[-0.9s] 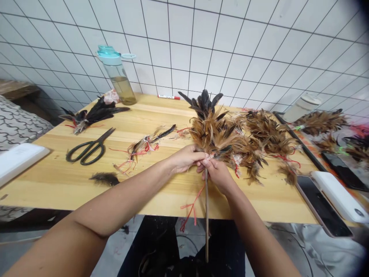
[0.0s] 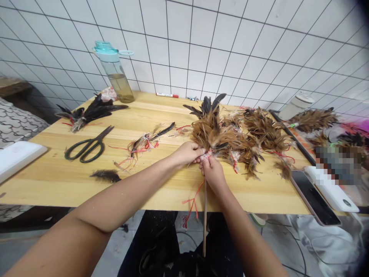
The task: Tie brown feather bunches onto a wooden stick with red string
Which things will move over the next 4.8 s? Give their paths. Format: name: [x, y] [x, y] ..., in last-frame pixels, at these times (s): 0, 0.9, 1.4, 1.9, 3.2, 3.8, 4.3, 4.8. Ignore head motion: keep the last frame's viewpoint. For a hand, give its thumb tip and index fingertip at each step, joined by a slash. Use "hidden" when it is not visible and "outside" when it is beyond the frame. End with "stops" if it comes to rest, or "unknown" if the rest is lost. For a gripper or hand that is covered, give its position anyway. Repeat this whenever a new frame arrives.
wooden stick with brown and black feathers: [208, 137] [206, 134] [204, 133] [205, 135] [218, 132] [211, 130] [212, 132] [220, 128]
red string: [194, 199] [198, 201] [196, 202] [196, 202] [216, 188] [211, 197] [206, 205] [210, 189]
left hand: [206, 150]/[201, 157] [212, 149]/[206, 156] [212, 149]/[205, 154] [211, 151]/[207, 154] [216, 154]/[207, 154] [212, 149]/[207, 154] [214, 155]/[209, 156] [215, 151]/[211, 151]
right hand: [202, 156]/[201, 164] [202, 159]/[200, 162] [208, 154]/[203, 162] [202, 157]/[203, 164] [215, 157]/[214, 163] [212, 159]/[210, 165] [209, 161]/[205, 163] unknown

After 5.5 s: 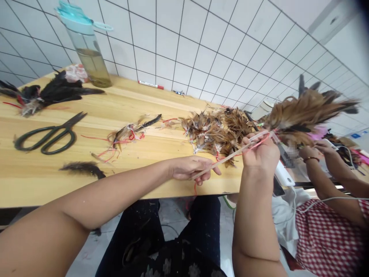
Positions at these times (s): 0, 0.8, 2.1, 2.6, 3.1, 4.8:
wooden stick with brown and black feathers: [291, 115] [286, 101] [220, 124] [190, 160] [240, 129] hidden
red string: [222, 162] [193, 126] [203, 167] [214, 149] [185, 154] [212, 166]
left hand: [214, 163]/[219, 175] [183, 115]/[181, 121] [215, 174]/[211, 179] [212, 127]/[205, 133] [209, 155]/[203, 159] [197, 170]/[193, 177]
right hand: [258, 129]/[264, 136] [260, 126]/[258, 135] [226, 150]/[222, 153] [223, 166]/[219, 169] [245, 163]/[240, 168] unknown

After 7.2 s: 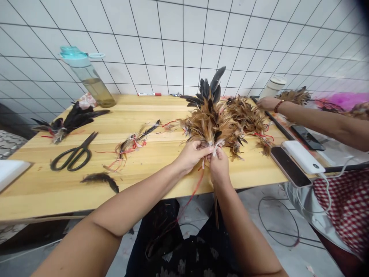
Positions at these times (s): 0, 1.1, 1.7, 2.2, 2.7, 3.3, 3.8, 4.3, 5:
wooden stick with brown and black feathers: [209, 125] [206, 126] [209, 129] [219, 125] [221, 125] [190, 162] [270, 120] [256, 125] [227, 114]
red string: [198, 185] [199, 187] [200, 188] [204, 185] [209, 160] [210, 145] [170, 166] [191, 215] [231, 156]
left hand: [219, 149]/[212, 150] [215, 155]/[212, 147] [215, 159]/[214, 151] [218, 159]/[214, 154] [211, 162]/[213, 168] [207, 134]/[206, 137] [193, 156]/[191, 160] [193, 182]/[197, 186] [227, 153]/[231, 152]
right hand: [209, 150]/[206, 150] [208, 158]/[205, 157] [211, 160]/[209, 170] unknown

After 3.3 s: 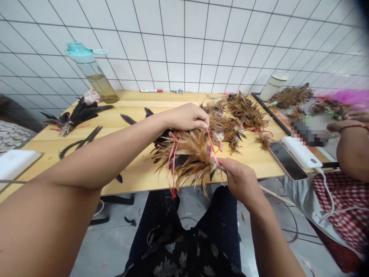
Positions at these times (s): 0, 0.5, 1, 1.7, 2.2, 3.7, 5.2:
wooden stick with brown and black feathers: [189, 154] [266, 113] [254, 119] [225, 107] [210, 119] [210, 117] [246, 114]
red string: [209, 137] [171, 156] [189, 199] [228, 148] hidden [207, 146] [220, 149]
left hand: [206, 127]/[205, 129] [192, 148]/[191, 151] [192, 169]/[195, 174] [225, 144]/[229, 144] [224, 141]/[223, 142] [208, 149]/[206, 149] [221, 148]/[221, 150]
right hand: [225, 167]/[213, 162] [253, 145]/[254, 152] [248, 139]/[247, 142] [230, 138]/[227, 144] [219, 143]/[220, 139] [206, 150]/[202, 157] [233, 145]/[237, 149]

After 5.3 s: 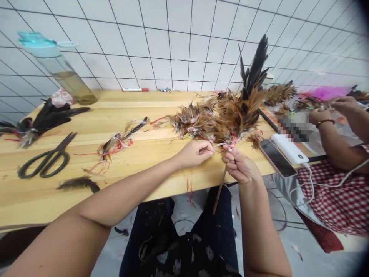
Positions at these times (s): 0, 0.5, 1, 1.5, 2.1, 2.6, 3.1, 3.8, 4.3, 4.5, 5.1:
wooden stick with brown and black feathers: [242, 114] [239, 115] [226, 117] [217, 120] [241, 124] [229, 116] [208, 120] [209, 119] [230, 119] [224, 120] [217, 122]
red string: [214, 152] [217, 172] [214, 172] [210, 173] [221, 173] [218, 172] [208, 174] [206, 174] [217, 174] [214, 175] [208, 175]
left hand: [213, 153]/[213, 156] [209, 144]/[209, 143] [211, 142]/[217, 144] [202, 141]/[206, 146] [188, 147]/[191, 145] [210, 147]/[216, 148] [209, 149]/[210, 150] [209, 151]/[209, 152] [205, 139]/[203, 137] [218, 147]/[212, 148] [215, 150]/[209, 153]
right hand: [227, 147]/[228, 148] [226, 148]/[226, 150] [218, 152]/[220, 152] [214, 152]/[220, 156] [230, 152]/[231, 152] [222, 151]/[227, 156] [212, 154]/[216, 161] [206, 158]/[210, 163] [217, 153]/[218, 157] [214, 154]/[216, 159] [208, 153]/[208, 158]

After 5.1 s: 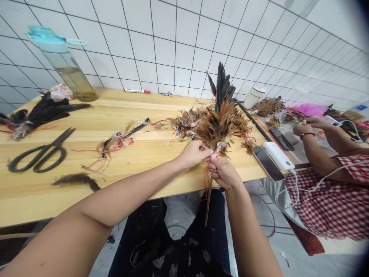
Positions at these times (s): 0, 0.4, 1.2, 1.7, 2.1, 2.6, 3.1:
wooden stick with brown and black feathers: [217, 127] [235, 123] [240, 119] [240, 118] [241, 119] [243, 120] [227, 120]
red string: [208, 175] [214, 174] [210, 173] [214, 167] [216, 164] [209, 156] [217, 157]
left hand: [214, 152]/[209, 155] [224, 161]/[220, 156] [220, 159]/[214, 160] [227, 170]/[220, 160] [229, 177]/[222, 166] [220, 158]/[214, 158] [218, 159]/[217, 162]
right hand: [208, 155]/[208, 160] [220, 150]/[222, 158] [222, 145]/[223, 154] [223, 146]/[224, 155] [224, 146]/[224, 155] [226, 147]/[226, 156] [225, 155]/[224, 158]

